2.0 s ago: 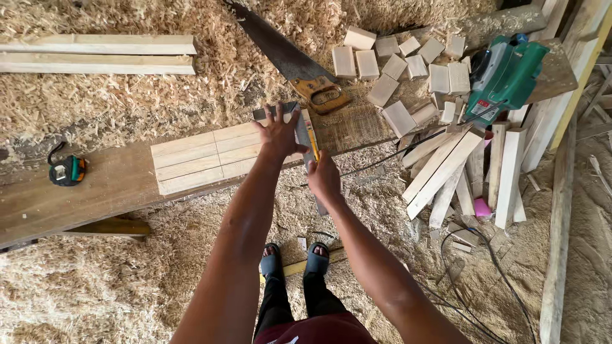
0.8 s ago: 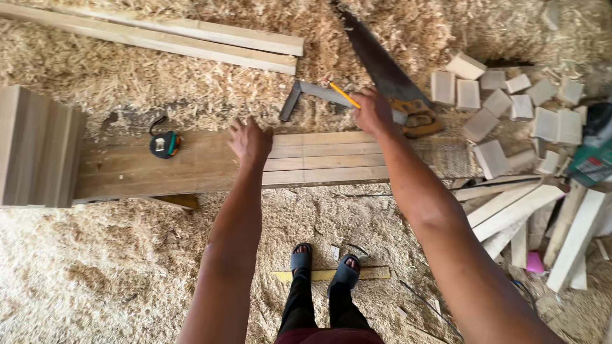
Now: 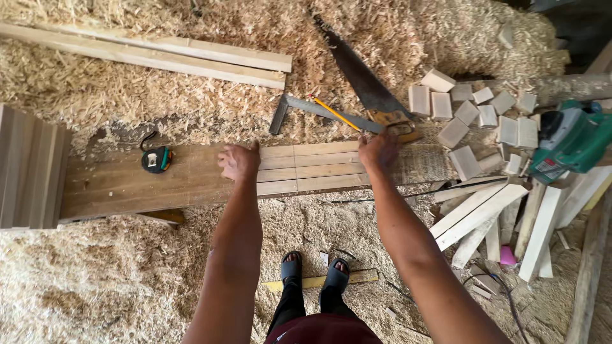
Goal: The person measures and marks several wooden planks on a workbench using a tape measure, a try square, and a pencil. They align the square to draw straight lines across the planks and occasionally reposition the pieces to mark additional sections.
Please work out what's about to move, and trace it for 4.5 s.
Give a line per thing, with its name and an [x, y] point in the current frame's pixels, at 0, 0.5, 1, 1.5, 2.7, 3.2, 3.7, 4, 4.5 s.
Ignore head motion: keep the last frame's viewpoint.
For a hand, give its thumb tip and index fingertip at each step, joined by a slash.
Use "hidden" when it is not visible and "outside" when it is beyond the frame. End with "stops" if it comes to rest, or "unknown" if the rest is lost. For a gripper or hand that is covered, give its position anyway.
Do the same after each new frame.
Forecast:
pair of short pale wooden planks: [308, 178] [308, 178] [308, 178] [308, 178] [312, 176] [312, 176] [314, 167] [313, 169] [313, 172]
left hand: [258, 141]/[223, 149] [285, 144]/[244, 138] [259, 143]/[226, 152] [252, 147]/[227, 145] [292, 190]/[287, 156] [279, 182]/[292, 155] [288, 176]/[295, 153] [286, 177]/[292, 156] [289, 179]/[288, 160]
right hand: [362, 136]/[386, 128] [352, 138]/[389, 136] [352, 138]/[384, 142] [359, 139]/[390, 135] [322, 183]/[322, 156] [330, 185]/[322, 156] [331, 176]/[328, 153] [326, 173]/[324, 155] [323, 167]/[319, 161]

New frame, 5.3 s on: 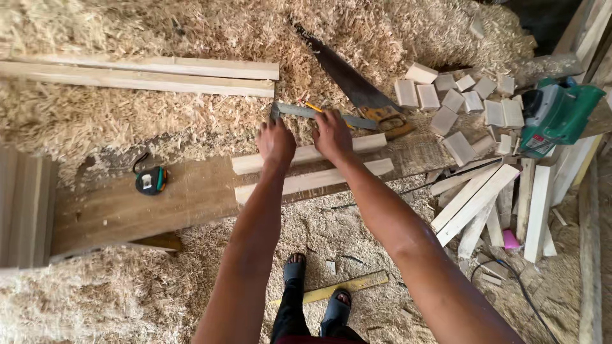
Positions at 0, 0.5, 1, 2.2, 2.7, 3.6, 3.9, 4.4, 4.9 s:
metal try square: [311, 114] [313, 118] [307, 139] [297, 187] [296, 188] [296, 189] [296, 185] [341, 177] [369, 176]
yellow pencil: [325, 114] [328, 118] [321, 146] [336, 161] [318, 172] [316, 177] [329, 176] [383, 158] [386, 159]
left hand: [284, 132]/[278, 117] [281, 142]/[271, 123] [274, 127]/[281, 111] [292, 162]/[285, 137] [290, 163]/[283, 138] [291, 165]/[284, 139] [292, 164]/[283, 138] [335, 154]/[326, 130] [358, 152]/[349, 127]
right hand: [315, 130]/[316, 117] [336, 131]/[332, 114] [314, 164]/[318, 157] [344, 146]/[332, 155] [313, 166]/[312, 159] [308, 168]/[308, 167] [323, 166]/[319, 164] [373, 151]/[372, 146] [375, 157]/[374, 147]

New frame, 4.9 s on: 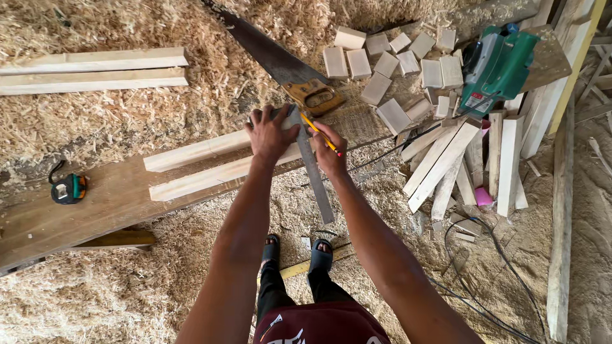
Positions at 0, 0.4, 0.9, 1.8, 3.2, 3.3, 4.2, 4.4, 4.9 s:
metal try square: [308, 155] [305, 156] [305, 157] [305, 153] [311, 174] [311, 174] [310, 172] [313, 172] [260, 170]
yellow pencil: [322, 136] [317, 139] [319, 147] [319, 160] [329, 152] [329, 152] [337, 153] [318, 179] [257, 187]
left hand: [300, 130]/[287, 105] [295, 131]/[283, 105] [296, 131]/[284, 105] [296, 129]/[286, 103] [290, 149]/[297, 135] [290, 149]/[297, 136] [288, 148]/[297, 134] [294, 148]/[299, 133] [249, 162]/[248, 140]
right hand: [316, 133]/[315, 123] [311, 136]/[310, 123] [312, 143]/[311, 137] [305, 170]/[315, 149] [317, 145]/[315, 138] [318, 145]/[315, 137] [323, 151]/[318, 154] [306, 176]/[312, 160] [258, 184]/[263, 168]

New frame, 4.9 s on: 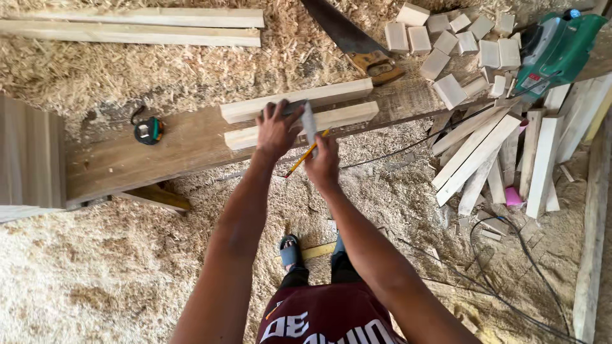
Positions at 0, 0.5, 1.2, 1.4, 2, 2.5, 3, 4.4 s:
metal try square: [312, 139] [292, 153] [295, 158] [295, 158] [294, 158] [304, 149] [359, 109] [324, 83]
yellow pencil: [307, 154] [286, 164] [317, 137] [314, 139] [317, 135] [316, 155] [356, 134] [328, 100]
left hand: [301, 130]/[303, 109] [277, 137]/[283, 120] [278, 138]/[285, 122] [277, 137]/[284, 121] [277, 136]/[285, 120] [281, 137]/[281, 109] [307, 115]/[310, 97] [303, 121]/[306, 83]
right hand: [308, 151]/[315, 137] [287, 162]/[292, 148] [302, 129]/[302, 125] [300, 131]/[299, 125] [301, 126]/[299, 121] [305, 151]/[305, 148] [353, 125]/[360, 120] [327, 101]/[333, 90]

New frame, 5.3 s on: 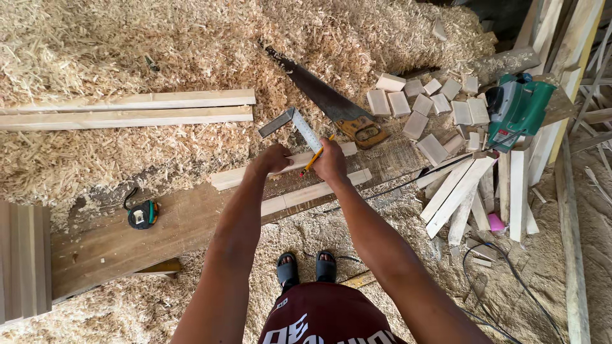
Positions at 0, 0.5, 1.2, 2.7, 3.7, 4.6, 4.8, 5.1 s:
metal try square: [311, 138] [318, 141] [326, 151] [323, 155] [281, 205] [290, 229] stops
yellow pencil: [317, 155] [322, 161] [332, 172] [332, 179] [284, 229] [320, 207] [319, 211] [316, 213]
left hand: [295, 163]/[296, 156] [299, 169]/[298, 170] [309, 199]/[313, 180] [305, 181]/[303, 181] [267, 207]/[257, 173] [273, 219]/[280, 196] stops
right hand: [314, 155]/[321, 139] [324, 163]/[329, 144] [326, 172]/[337, 158] [324, 176]/[336, 163] [280, 225]/[288, 212] [297, 198]/[295, 194] [295, 201]/[296, 199] [295, 200]/[298, 197]

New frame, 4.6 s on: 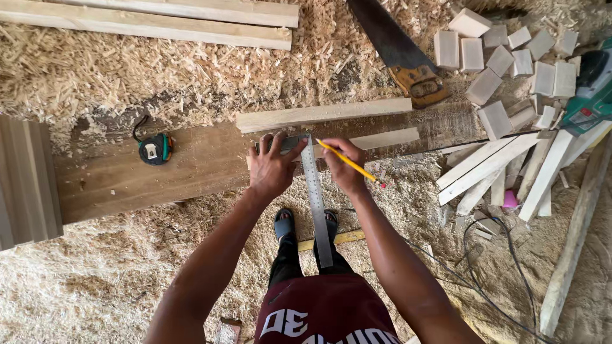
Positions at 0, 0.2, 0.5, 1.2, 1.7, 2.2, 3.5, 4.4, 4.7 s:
metal try square: [313, 182] [313, 184] [314, 184] [315, 180] [315, 177] [314, 176] [365, 158] [382, 158] [380, 165]
yellow pencil: [351, 163] [348, 168] [345, 169] [342, 164] [341, 161] [346, 166] [380, 172] [394, 162] [396, 162]
left hand: [295, 167]/[307, 143] [295, 168]/[307, 143] [295, 166]/[309, 142] [297, 162]/[310, 138] [296, 160]/[309, 135] [296, 157]/[310, 133] [328, 148]/[323, 103] [364, 138]/[375, 118] [360, 139]/[371, 119]
right hand: [326, 149]/[324, 144] [323, 152]/[325, 150] [323, 151]/[327, 149] [323, 147]/[325, 146] [322, 144]/[325, 144] [323, 154]/[327, 157] [366, 158]/[362, 163] [381, 152]/[376, 151] [392, 144]/[385, 150]

